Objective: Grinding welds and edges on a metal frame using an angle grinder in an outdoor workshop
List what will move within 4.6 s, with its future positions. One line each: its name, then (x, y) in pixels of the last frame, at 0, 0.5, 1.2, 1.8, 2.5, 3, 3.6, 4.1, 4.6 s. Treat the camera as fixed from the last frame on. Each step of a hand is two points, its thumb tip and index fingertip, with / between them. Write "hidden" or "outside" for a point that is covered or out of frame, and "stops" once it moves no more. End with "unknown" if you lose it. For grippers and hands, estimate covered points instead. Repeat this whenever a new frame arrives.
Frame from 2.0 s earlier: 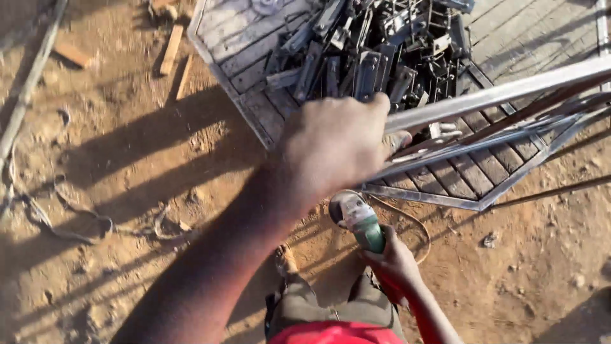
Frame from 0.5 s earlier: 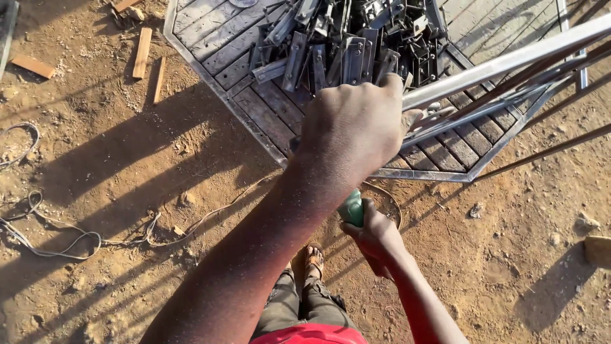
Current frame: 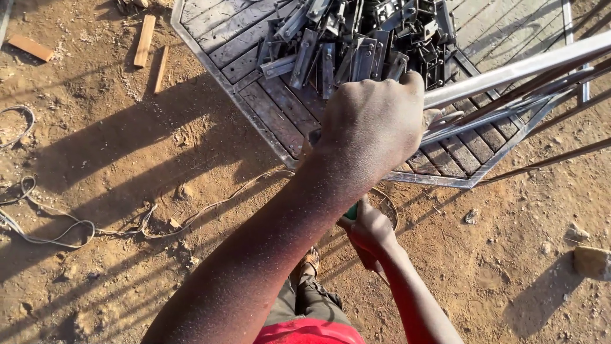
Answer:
green angle grinder: (351, 211) (335, 207) (341, 198) (368, 214) (388, 255) (413, 223) (429, 183) (462, 185) (496, 162)
welded metal frame with scrolls: (482, 103) (473, 90) (479, 104) (488, 106) (478, 91) (504, 87) (525, 82) (540, 86) (539, 92)
left hand: (427, 105)/(406, 98) (417, 94)/(398, 79) (437, 104)/(401, 84) (433, 110)/(395, 92) (419, 89)/(382, 76) (440, 101)/(380, 80) (411, 103)/(379, 92) (432, 123)/(379, 106) (431, 129)/(381, 111)
right hand: (334, 217)/(358, 197) (327, 215)/(346, 202) (333, 217)/(358, 197) (359, 230)/(374, 210) (374, 260)/(384, 258) (403, 237)/(415, 222) (424, 199)/(431, 179) (454, 198)/(461, 181) (487, 172)/(496, 165)

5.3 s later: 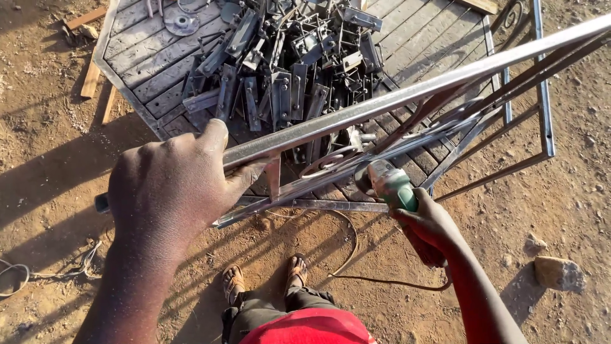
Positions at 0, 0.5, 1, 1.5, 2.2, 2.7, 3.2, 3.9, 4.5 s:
green angle grinder: (402, 200) (382, 211) (345, 216) (432, 240) (385, 215) (368, 189) (374, 186) (362, 199) (354, 200)
welded metal frame with scrolls: (377, 132) (369, 129) (379, 129) (374, 135) (369, 124) (366, 118) (363, 116) (358, 111) (357, 105)
left hand: (268, 168)/(208, 158) (272, 163)/(208, 153) (270, 173)/(206, 160) (134, 155)/(127, 144) (382, 64)/(336, 96) (396, 53)/(349, 54) (391, 58)/(346, 61) (379, 54)/(341, 60) (383, 23)/(338, 32)
right hand: (393, 215)/(403, 199) (370, 222)/(388, 213) (337, 233)/(351, 215) (421, 241)/(428, 243) (379, 226)/(378, 215) (364, 194)/(362, 187) (367, 192)/(366, 185) (357, 214)/(357, 193) (344, 217)/(357, 194)

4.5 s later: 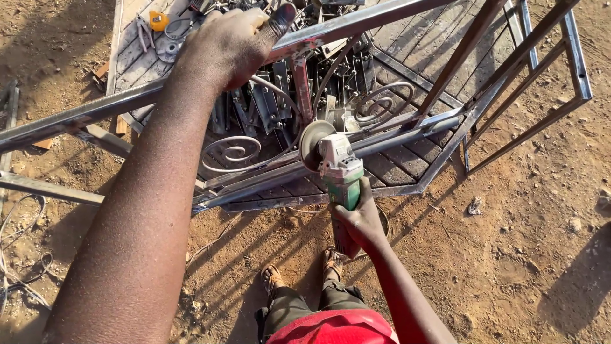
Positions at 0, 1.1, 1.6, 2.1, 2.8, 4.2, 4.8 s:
green angle grinder: (344, 190) (336, 200) (278, 186) (270, 177) (275, 171) (290, 178) (270, 180)
welded metal frame with scrolls: (305, 97) (300, 105) (286, 90) (282, 84) (281, 76) (275, 98) (277, 99)
left hand: (293, 9)/(271, 27) (262, 56)/(289, 15) (285, 42)/(308, 22) (283, 31)/(308, 15) (284, 22)/(310, 14) outside (108, 132)/(102, 131)
right hand: (335, 210)/(346, 184) (323, 209)/(331, 199) (264, 186)/(273, 182) (253, 174)/(272, 169) (255, 169)/(272, 166) (278, 170)/(293, 178) (250, 177)/(271, 176)

